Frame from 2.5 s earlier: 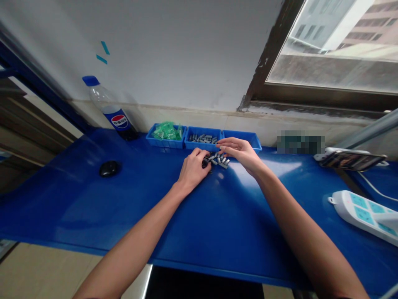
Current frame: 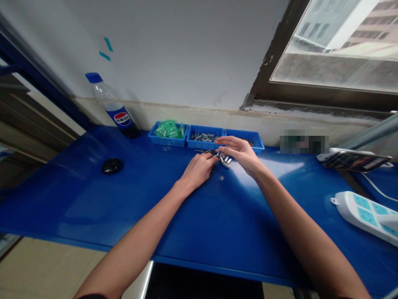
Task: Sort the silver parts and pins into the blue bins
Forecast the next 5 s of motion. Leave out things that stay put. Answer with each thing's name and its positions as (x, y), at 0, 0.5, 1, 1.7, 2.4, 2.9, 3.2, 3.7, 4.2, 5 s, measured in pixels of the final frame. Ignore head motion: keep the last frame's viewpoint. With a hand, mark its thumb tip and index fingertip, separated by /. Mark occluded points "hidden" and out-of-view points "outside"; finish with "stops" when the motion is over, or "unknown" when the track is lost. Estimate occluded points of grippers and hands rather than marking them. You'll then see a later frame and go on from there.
small silver cylinder: hidden hidden hidden (227, 161) (216, 153) (216, 153) (212, 150) hidden hidden hidden
small silver cylinder: hidden hidden hidden hidden hidden hidden (226, 163) (227, 162) (220, 154) (214, 152)
left hand: (212, 164)/(220, 161) (214, 152)/(211, 145) (206, 153)/(210, 151) (205, 158)/(208, 158) (213, 155)/(216, 154) (218, 154)/(216, 153) (213, 150)/(211, 148) (213, 152)/(215, 151) (216, 156)/(218, 154) (216, 151)/(212, 150)
right hand: (218, 148)/(217, 141) (218, 150)/(218, 150) (216, 155)/(216, 152) (227, 166)/(224, 162) (219, 159)/(217, 155) (216, 152)/(218, 154) (226, 161)/(225, 158) (230, 166)/(226, 160) (221, 159)/(221, 156) (219, 156)/(220, 157)

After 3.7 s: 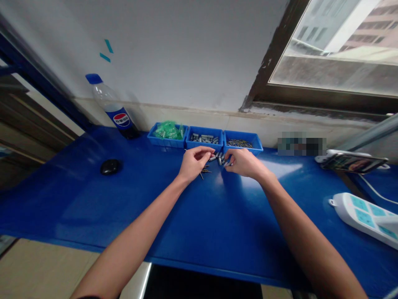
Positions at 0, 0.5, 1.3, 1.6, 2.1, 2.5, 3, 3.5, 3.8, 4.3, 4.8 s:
small silver cylinder: (226, 164) (219, 156) (213, 153) hidden hidden hidden hidden hidden hidden hidden hidden
small silver cylinder: hidden hidden hidden hidden (225, 162) (218, 155) (217, 153) hidden hidden hidden hidden
left hand: (212, 154)/(214, 152) (215, 158)/(217, 155) (214, 152)/(211, 151) (213, 152)/(212, 142) (214, 154)/(216, 154) (215, 155)/(216, 154) (218, 155)/(215, 152) (213, 151)/(212, 139) (213, 152)/(215, 148) (214, 153)/(216, 151) (219, 156)/(217, 155)
right hand: (229, 167)/(225, 161) (220, 160)/(220, 157) (218, 157)/(219, 159) (222, 165)/(222, 161) (228, 165)/(222, 163) (221, 156)/(219, 158) (217, 156)/(217, 153) (225, 161)/(219, 157) (228, 161)/(222, 159) (220, 160)/(222, 156) (217, 159)/(219, 153)

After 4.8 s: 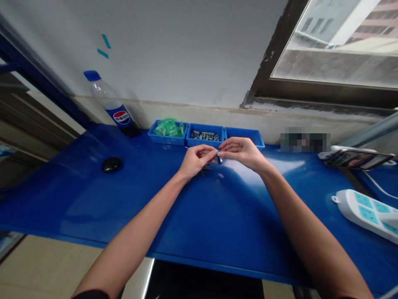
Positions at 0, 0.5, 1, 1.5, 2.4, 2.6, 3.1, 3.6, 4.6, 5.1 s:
small silver cylinder: (220, 159) (220, 158) (224, 158) (220, 151) (211, 147) hidden hidden hidden hidden hidden
left hand: (220, 153)/(218, 152) (213, 148)/(213, 137) (216, 150)/(218, 147) (216, 151)/(218, 149) (213, 149)/(210, 145) (211, 147)/(210, 139) (212, 149)/(214, 146) (215, 151)/(217, 149) (214, 151)/(217, 146) (215, 152)/(218, 151)
right hand: (218, 156)/(220, 150) (218, 161)/(215, 156) (226, 162)/(220, 159) (219, 151)/(222, 152) (222, 153)/(221, 150) (225, 159)/(220, 154) (229, 161)/(223, 159) (219, 154)/(223, 153) (223, 159)/(214, 153) (225, 159)/(219, 156)

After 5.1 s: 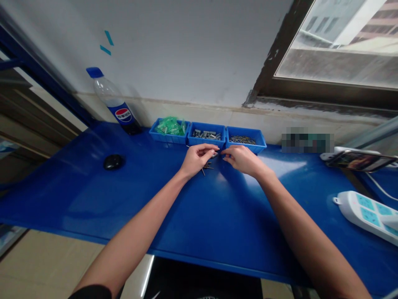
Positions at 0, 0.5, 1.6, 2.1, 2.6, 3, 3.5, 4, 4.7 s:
small silver cylinder: (223, 154) (220, 148) (206, 133) hidden hidden hidden hidden hidden hidden
small silver cylinder: (215, 155) (215, 155) (215, 155) (220, 159) (222, 150) (219, 150) hidden hidden hidden
left hand: (216, 151)/(219, 150) (215, 150)/(218, 148) (209, 144)/(207, 134) (211, 145)/(212, 142) (213, 147)/(214, 146) (218, 151)/(218, 148) (204, 140)/(206, 140) (193, 143)/(197, 141) (197, 150)/(200, 149)
right hand: (226, 158)/(220, 156) (219, 150)/(224, 153) (219, 157)/(216, 155) (221, 161)/(220, 160) (220, 152)/(222, 148) (220, 147)/(223, 154) (222, 142)/(223, 129) (224, 148)/(220, 146) (215, 157)/(212, 155)

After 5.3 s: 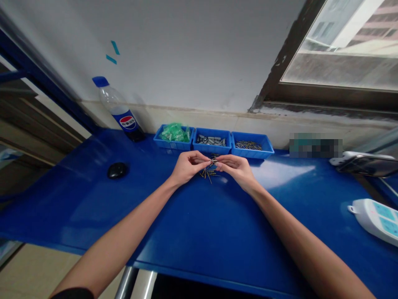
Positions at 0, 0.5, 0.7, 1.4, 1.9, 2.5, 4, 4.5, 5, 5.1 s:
thin dark metal pin: (213, 161) (239, 146) hidden hidden hidden hidden hidden hidden hidden hidden
left hand: (213, 164)/(209, 163) (203, 156)/(205, 156) (200, 159)/(205, 157) (198, 160)/(206, 154) (199, 158)/(205, 153) (211, 165)/(215, 155) (207, 161)/(209, 159) stops
right hand: (217, 166)/(216, 161) (241, 147)/(241, 145) (241, 151)/(242, 147) (227, 158)/(224, 156) (227, 158)/(224, 156) (219, 166)/(217, 161) unknown

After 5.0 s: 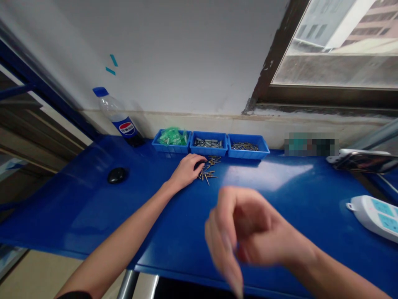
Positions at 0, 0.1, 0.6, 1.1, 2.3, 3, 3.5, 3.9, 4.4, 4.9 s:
thin dark metal pin: hidden hidden (211, 157) (221, 161) hidden hidden hidden hidden hidden hidden
thin dark metal pin: hidden hidden hidden hidden (214, 158) (223, 161) hidden hidden hidden hidden
left hand: (204, 163)/(207, 161) (204, 163)/(207, 162) (210, 158)/(210, 159) (221, 164)/(221, 160) (207, 161)/(211, 162) (220, 161)/(222, 161) (217, 164)/(222, 167) (213, 161)/(216, 166) (225, 161)/(227, 158) (208, 154)/(211, 156)
right hand: (236, 245)/(228, 225) (228, 189)/(225, 177) (232, 161)/(231, 153) (224, 163)/(222, 161) (235, 155)/(232, 155) (228, 162)/(227, 160) (240, 154)/(240, 146) (238, 155)/(237, 149) (229, 162)/(227, 158) (239, 156)/(239, 144)

